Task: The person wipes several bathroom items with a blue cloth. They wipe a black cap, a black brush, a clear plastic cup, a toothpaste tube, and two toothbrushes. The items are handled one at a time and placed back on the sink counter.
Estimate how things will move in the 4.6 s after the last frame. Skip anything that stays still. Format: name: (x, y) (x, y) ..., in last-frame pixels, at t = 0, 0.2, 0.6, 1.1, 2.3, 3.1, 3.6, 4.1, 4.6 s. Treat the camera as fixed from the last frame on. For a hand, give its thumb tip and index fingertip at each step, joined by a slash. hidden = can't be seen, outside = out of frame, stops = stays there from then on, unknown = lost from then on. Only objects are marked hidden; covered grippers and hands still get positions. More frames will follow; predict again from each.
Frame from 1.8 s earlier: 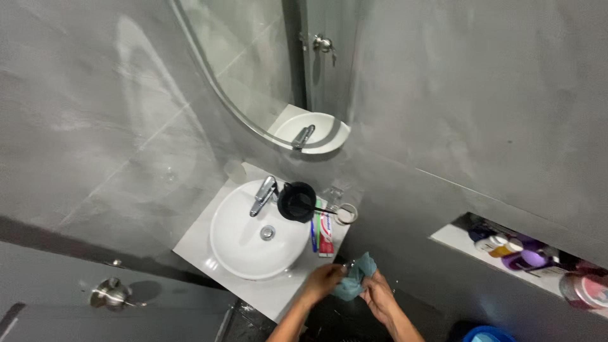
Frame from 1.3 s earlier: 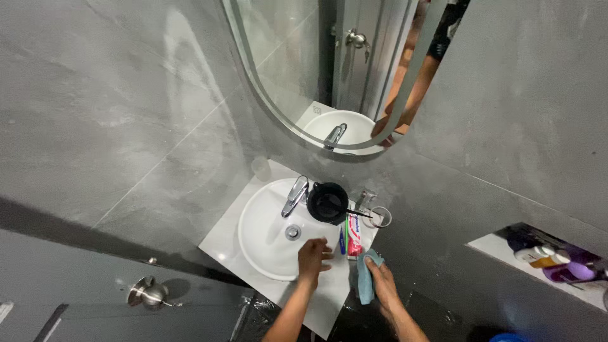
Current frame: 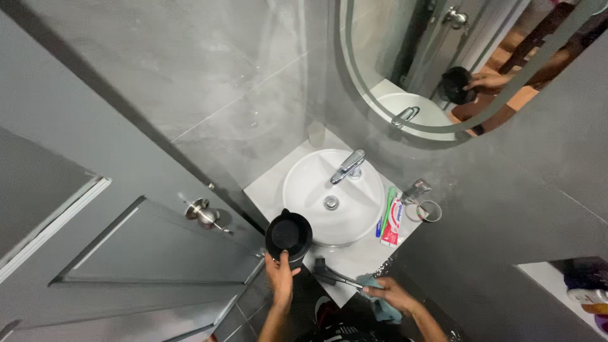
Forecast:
blue cloth: (382, 304) (377, 259) (420, 277) (387, 270) (502, 279) (490, 310) (467, 306) (457, 303) (469, 276)
black plastic mixing bowl: (289, 237) (306, 241) (333, 250) (389, 269) (544, 304) (484, 294) (495, 301) (491, 301) (506, 301)
black hair dye brush: (333, 275) (335, 264) (349, 282) stops
left hand: (286, 252)/(276, 243) (299, 257)/(292, 249) (316, 251)/(315, 251) (365, 263)/(361, 260) (489, 278)/(473, 248) (432, 271)/(426, 267) (440, 281)/(429, 250) (436, 281)/(430, 254) (449, 281)/(449, 280)
right hand: (363, 289)/(359, 286) (372, 262)/(377, 263) (430, 269)/(420, 260) (389, 290)/(398, 266) (505, 296)/(504, 279) (506, 318)/(500, 313) (484, 319)/(481, 312) (451, 332)/(452, 308) (458, 297)/(461, 287)

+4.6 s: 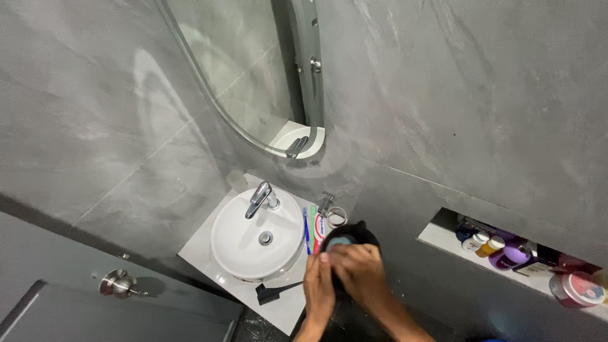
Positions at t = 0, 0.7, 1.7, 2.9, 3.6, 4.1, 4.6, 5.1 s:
blue cloth: (338, 244) (336, 265) (353, 258) (357, 262) (348, 266) (332, 286) (317, 273) (321, 273)
black plastic mixing bowl: (350, 249) (341, 252) (345, 265) (344, 265) (346, 262) (336, 250) (333, 245) (334, 238)
left hand: (322, 252)/(335, 255) (312, 250)/(320, 261) (316, 254)/(326, 248) (325, 259)/(335, 248) (327, 257)/(327, 244) (308, 247)/(313, 238) (296, 245)/(310, 258) (295, 241)/(308, 255)
right hand: (335, 263)/(334, 254) (340, 286)/(333, 273) (357, 256)/(354, 242) (369, 244)/(365, 227) (358, 263)/(346, 245) (347, 304)/(335, 279) (321, 293)/(312, 263) (339, 293)/(326, 267)

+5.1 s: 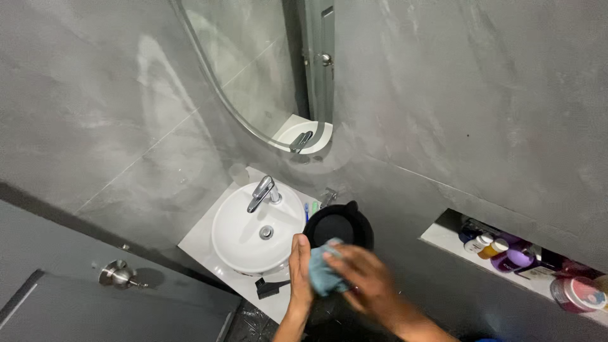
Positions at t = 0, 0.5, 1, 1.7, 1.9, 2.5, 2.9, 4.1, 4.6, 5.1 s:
blue cloth: (325, 269) (345, 246) (338, 254) (339, 266) (328, 262) (343, 265) (357, 266) (384, 247) (362, 244) (355, 233)
black plastic mixing bowl: (338, 234) (337, 239) (341, 239) (358, 244) (344, 239) (339, 248) (339, 244) (338, 249) (340, 232) (336, 244)
left hand: (299, 237)/(311, 250) (303, 235)/(312, 249) (303, 239)/(314, 248) (317, 250)/(325, 224) (314, 241)/(313, 220) (315, 240)/(316, 226) (313, 239)/(315, 227) (305, 242)/(317, 248) (328, 249)/(330, 221) (320, 250)/(334, 246)
right hand: (342, 289)/(330, 263) (361, 255)/(355, 234) (347, 270)/(344, 255) (344, 262)/(336, 250) (338, 282)/(328, 260) (357, 274)/(348, 260) (369, 251)/(360, 244) (388, 232)/(381, 219) (361, 245)/(360, 220) (341, 262)/(343, 235)

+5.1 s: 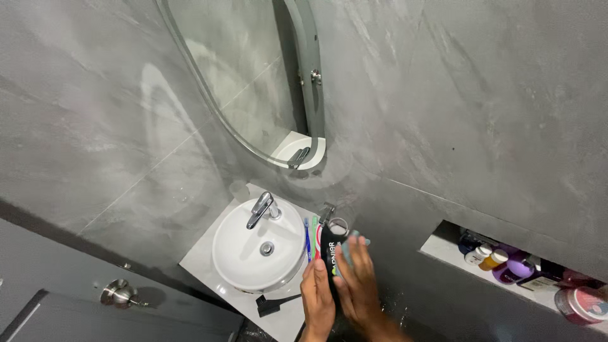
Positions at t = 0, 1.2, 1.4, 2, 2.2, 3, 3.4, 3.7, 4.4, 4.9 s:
blue cloth: (351, 247) (378, 268) (367, 246) (347, 254) (349, 272) (344, 264) (347, 243) (363, 286) outside (435, 280)
black plastic mixing bowl: (333, 258) (328, 258) (328, 255) (326, 254) (323, 259) (323, 251) (337, 272) (322, 253) (436, 283) (451, 244)
left hand: (317, 265)/(331, 261) (295, 258)/(313, 266) (297, 251)/(311, 240) (291, 252)/(313, 252) (289, 249)/(311, 258) (287, 245)/(308, 240) (299, 258)/(316, 252) (288, 247)/(305, 264) (438, 314)/(439, 310) (440, 291)/(437, 281)
right hand: (338, 277)/(339, 250) (388, 247)/(378, 234) (355, 266)/(352, 234) (370, 275)/(358, 259) (363, 282)/(351, 269) (347, 283)/(345, 273) (370, 262)/(357, 253) (372, 271)/(362, 271) (430, 309)/(418, 316) (444, 268)/(451, 273)

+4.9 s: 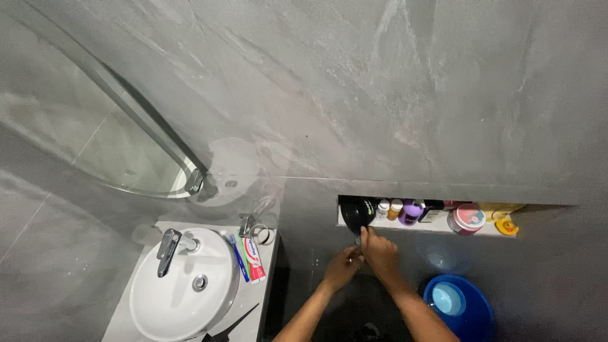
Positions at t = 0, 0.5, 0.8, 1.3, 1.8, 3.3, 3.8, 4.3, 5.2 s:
blue cloth: (359, 247) (358, 256) (352, 238) (336, 272) (290, 310) outside (238, 308) (222, 312) (272, 320)
black plastic mixing bowl: (357, 213) (349, 202) (351, 202) (342, 203) stops
black hair dye brush: (226, 332) (226, 332) (226, 332) (226, 332) (226, 332) (214, 305) (236, 277) (217, 280) (178, 275)
left hand: (363, 257)/(360, 248) (356, 254)/(353, 244) (345, 259)/(347, 252) (321, 271)/(316, 266) (279, 306)/(282, 304) (211, 318)/(220, 313) (241, 301)/(242, 296) (229, 308)/(225, 307) (161, 296)/(179, 297)
right hand: (362, 234)/(370, 235) (349, 214)/(356, 211) (353, 216)/(360, 208) (335, 255)/(333, 250) (289, 303)/(289, 296) (228, 330)/(234, 331) (232, 295)/(226, 282) (218, 296)/(212, 282) (267, 303)/(265, 293)

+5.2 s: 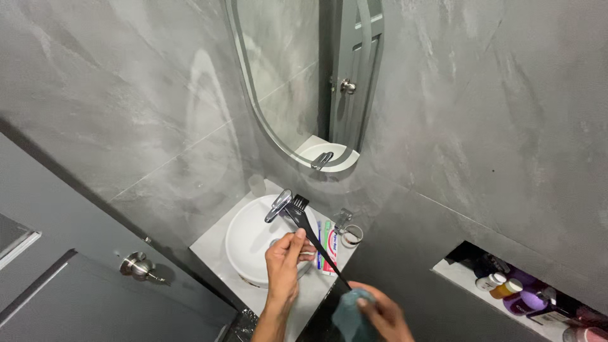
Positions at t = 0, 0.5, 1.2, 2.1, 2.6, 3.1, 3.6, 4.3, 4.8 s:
blue cloth: (353, 314) (355, 258) (387, 282) (420, 264) (423, 264) (394, 275) (371, 293) outside (429, 333)
black hair dye brush: (306, 226) (364, 241) (370, 252) (384, 268) (388, 275) (380, 262) (359, 252) (442, 288) (447, 268)
left hand: (300, 233)/(309, 244) (351, 276)/(357, 263) (362, 283)/(353, 255) (376, 301)/(374, 285) (381, 308)/(381, 291) (373, 306)/(380, 290) (354, 281)/(360, 281) (430, 307)/(436, 307) (448, 277)/(449, 282)
right hand: (359, 297)/(354, 287) (364, 276)/(362, 260) (405, 277)/(409, 260) (433, 244)/(431, 233) (437, 240)/(426, 230) (407, 251)/(391, 241) (368, 286)/(367, 265) (416, 333)/(414, 328) (430, 303)/(424, 300)

